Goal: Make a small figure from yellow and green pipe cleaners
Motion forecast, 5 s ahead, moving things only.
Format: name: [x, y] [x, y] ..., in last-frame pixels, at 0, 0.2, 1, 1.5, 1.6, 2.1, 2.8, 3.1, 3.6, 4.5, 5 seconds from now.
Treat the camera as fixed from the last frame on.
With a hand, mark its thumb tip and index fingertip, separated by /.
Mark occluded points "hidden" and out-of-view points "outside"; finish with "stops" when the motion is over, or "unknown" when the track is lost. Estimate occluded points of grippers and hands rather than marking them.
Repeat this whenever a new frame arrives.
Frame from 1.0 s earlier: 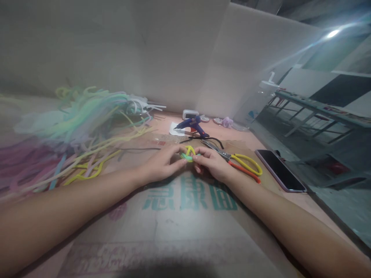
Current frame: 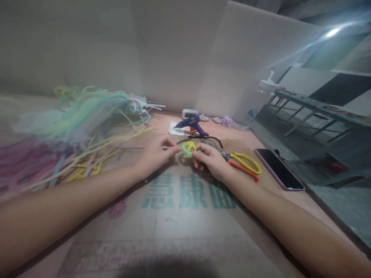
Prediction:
left hand: [182, 147]/[175, 150] [182, 149]/[174, 151] [182, 148]/[178, 151] [182, 146]/[180, 152] [182, 148]/[181, 151] [182, 149]/[180, 150] [179, 147]/[180, 148] [182, 148]/[177, 152] [177, 150]/[179, 152] [178, 147]/[175, 148] [189, 159]/[188, 144]

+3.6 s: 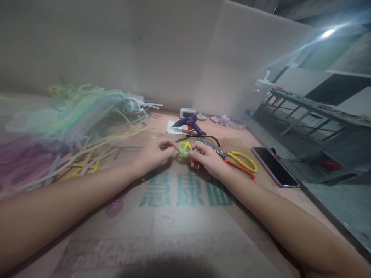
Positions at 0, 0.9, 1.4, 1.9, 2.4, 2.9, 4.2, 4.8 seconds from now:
left hand: [175, 148]/[177, 151] [176, 146]/[173, 147] [186, 157]/[186, 143] [185, 158]/[185, 155] [184, 158]/[184, 155] [184, 158]/[186, 151] [175, 149]/[177, 150] [179, 146]/[177, 151]

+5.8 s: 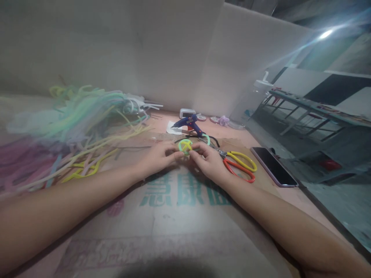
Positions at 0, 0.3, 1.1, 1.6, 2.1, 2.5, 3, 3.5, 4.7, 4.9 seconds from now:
yellow and green pipe cleaner figure: [185, 146] [185, 145] [190, 141] [191, 141] [195, 138] [190, 143] [188, 147] [186, 148] stops
left hand: [184, 154]/[180, 159] [182, 156]/[179, 159] [182, 190]/[193, 168] [204, 193]/[205, 190] [221, 193]/[196, 208] [182, 142]/[181, 136] [184, 153]/[186, 145] [186, 155]/[187, 152] stops
right hand: [189, 152]/[189, 152] [191, 150]/[190, 151] [192, 144]/[194, 146] [194, 143]/[196, 145] [196, 140]/[198, 143] [191, 145]/[194, 147] [190, 147]/[191, 149] [187, 151]/[188, 149] [189, 151]/[187, 148] [191, 150]/[187, 149]

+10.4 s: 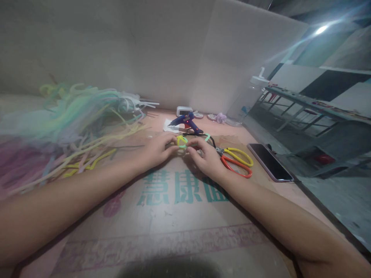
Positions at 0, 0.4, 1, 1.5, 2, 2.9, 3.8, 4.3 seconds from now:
left hand: [180, 147]/[178, 148] [179, 145]/[176, 146] [179, 150]/[178, 149] [183, 152]/[182, 147] [179, 153]/[181, 153] [183, 155]/[181, 153] [185, 154]/[182, 153] [183, 152]/[182, 151]

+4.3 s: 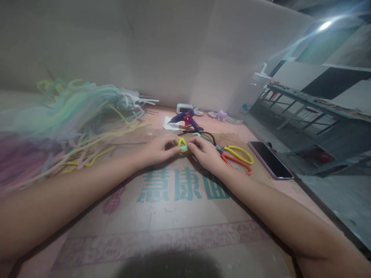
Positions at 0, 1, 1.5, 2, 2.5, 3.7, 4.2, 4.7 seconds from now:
left hand: [183, 149]/[182, 149] [178, 145]/[181, 145] [178, 144]/[180, 144] [178, 144]/[179, 137] [180, 145]/[179, 146] stops
right hand: [188, 144]/[186, 147] [188, 146]/[185, 148] [189, 145]/[186, 147] [189, 144]/[187, 147] [189, 144]/[187, 140] [187, 145]/[185, 143] [187, 146]/[189, 145] [202, 134]/[202, 132]

